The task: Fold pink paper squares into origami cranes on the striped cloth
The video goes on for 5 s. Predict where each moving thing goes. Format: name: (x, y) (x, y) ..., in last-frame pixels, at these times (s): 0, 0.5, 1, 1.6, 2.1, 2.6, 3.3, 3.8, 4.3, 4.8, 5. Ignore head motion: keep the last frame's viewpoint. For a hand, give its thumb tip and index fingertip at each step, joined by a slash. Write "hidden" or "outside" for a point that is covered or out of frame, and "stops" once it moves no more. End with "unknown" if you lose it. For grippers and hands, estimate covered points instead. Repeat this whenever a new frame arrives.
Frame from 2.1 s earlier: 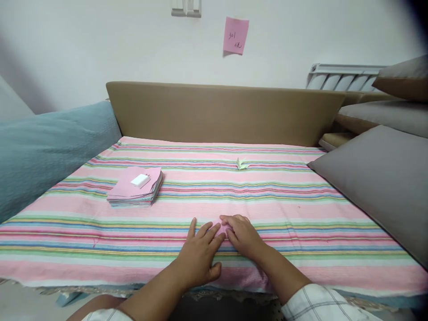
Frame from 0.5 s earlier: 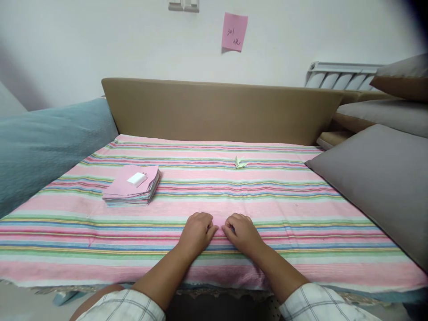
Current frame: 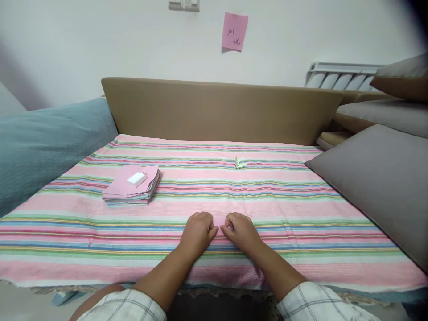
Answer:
left hand: (215, 228)/(212, 230) (213, 228)/(223, 228) (212, 230)/(223, 229) (215, 233)/(222, 231) (208, 232)/(212, 231) (213, 245)/(218, 245) (216, 250)/(227, 239) (223, 245)/(225, 231) (219, 241)/(221, 229) (207, 237)/(218, 235) (209, 237)/(219, 236)
right hand: (224, 226)/(227, 228) (229, 227)/(229, 227) (238, 229)/(227, 231) (234, 231)/(225, 233) (235, 231)/(224, 232) (236, 231)/(224, 232) (237, 231)/(225, 231) (233, 224)/(226, 222) (231, 231)/(223, 231) (235, 236)/(223, 231) (230, 236)/(225, 231)

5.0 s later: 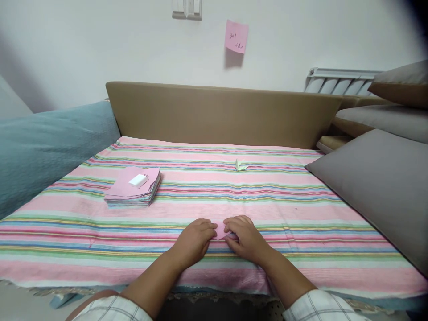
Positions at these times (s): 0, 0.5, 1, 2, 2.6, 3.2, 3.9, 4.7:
left hand: (209, 239)/(219, 239) (217, 242)/(217, 238) (216, 237)/(214, 239) (214, 234)/(211, 237) (208, 232)/(215, 233) (207, 237)/(221, 236) (207, 238)/(218, 240) (200, 235)/(209, 234)
right hand: (229, 238)/(225, 234) (225, 238)/(224, 240) (225, 234)/(225, 238) (225, 233)/(227, 237) (223, 233)/(216, 228) (233, 232)/(221, 230) (224, 234)/(222, 230) (226, 233)/(216, 226)

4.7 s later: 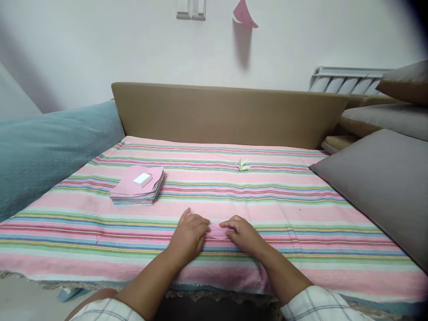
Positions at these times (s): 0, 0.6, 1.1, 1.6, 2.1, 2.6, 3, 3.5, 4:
left hand: (203, 233)/(212, 233) (220, 259)/(225, 236) (218, 241)/(222, 237) (218, 231)/(218, 233) (217, 233)/(219, 226) (216, 230)/(219, 228) (216, 235)/(223, 232) (220, 252)/(227, 233) (220, 248)/(224, 234)
right hand: (228, 232)/(218, 225) (231, 231)/(221, 224) (229, 232)/(221, 233) (225, 238)/(221, 229) (225, 227)/(222, 226) (225, 228)/(222, 227) (225, 225)/(226, 230) (229, 224)/(229, 220) (229, 233)/(223, 233)

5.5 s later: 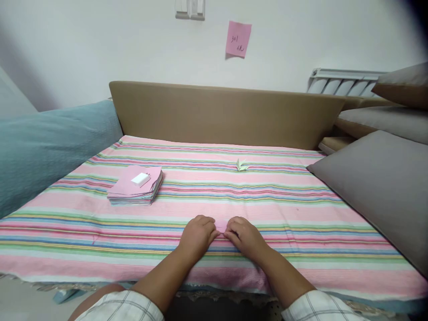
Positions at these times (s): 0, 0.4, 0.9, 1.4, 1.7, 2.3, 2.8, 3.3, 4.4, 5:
left hand: (219, 232)/(216, 231) (217, 229)/(215, 233) (217, 230)/(214, 233) (216, 230)/(213, 231) (214, 228)/(219, 229) (215, 229)/(223, 228) (214, 229)/(222, 229) (214, 230)/(223, 231) (202, 230)/(211, 231) (225, 250)/(228, 237)
right hand: (226, 232)/(226, 235) (225, 229)/(228, 234) (225, 229)/(228, 234) (226, 229)/(224, 225) (227, 228)/(221, 225) (234, 234)/(221, 234) (235, 231)/(231, 238) (233, 233)/(222, 233) (233, 232)/(222, 234) (238, 230)/(227, 227)

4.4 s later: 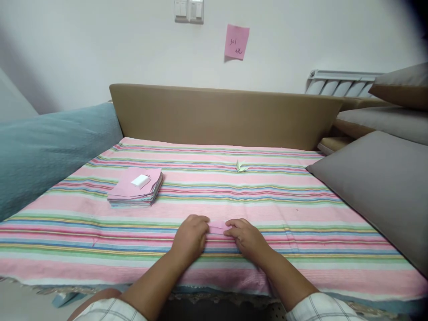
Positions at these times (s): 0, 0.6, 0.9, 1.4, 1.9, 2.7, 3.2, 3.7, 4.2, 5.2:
folded pink origami paper: (217, 227) (222, 228) (225, 232) (222, 238) (225, 233) (222, 232) (221, 231) (221, 230) (220, 230) (225, 230)
left hand: (202, 232)/(211, 233) (225, 251)/(227, 238) (225, 249)/(228, 233) (226, 255)/(226, 234) (214, 245)/(228, 238) (220, 237)/(218, 239) (217, 231)/(215, 236) (217, 234)/(215, 237) (214, 232)/(215, 233) (217, 236)/(226, 234)

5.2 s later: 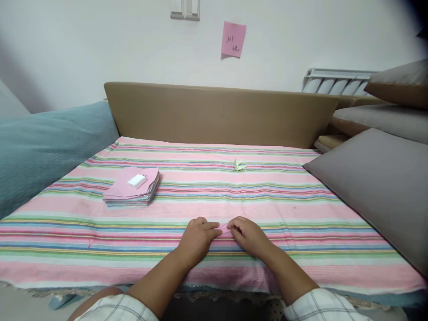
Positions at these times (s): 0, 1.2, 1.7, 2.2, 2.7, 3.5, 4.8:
folded pink origami paper: (223, 228) (221, 228) (217, 229) (212, 229) (220, 229) stops
left hand: (215, 235)/(224, 233) (215, 235)/(224, 233) (213, 237)/(221, 233) (193, 229)/(201, 231) (218, 235)/(221, 234) (219, 231)/(219, 234) (214, 230)/(218, 228)
right hand: (234, 229)/(227, 230) (236, 235)/(221, 232) (234, 237)/(222, 237) (234, 236)/(222, 237) (232, 236)/(222, 237) (224, 228)/(222, 230) (224, 230)/(222, 232)

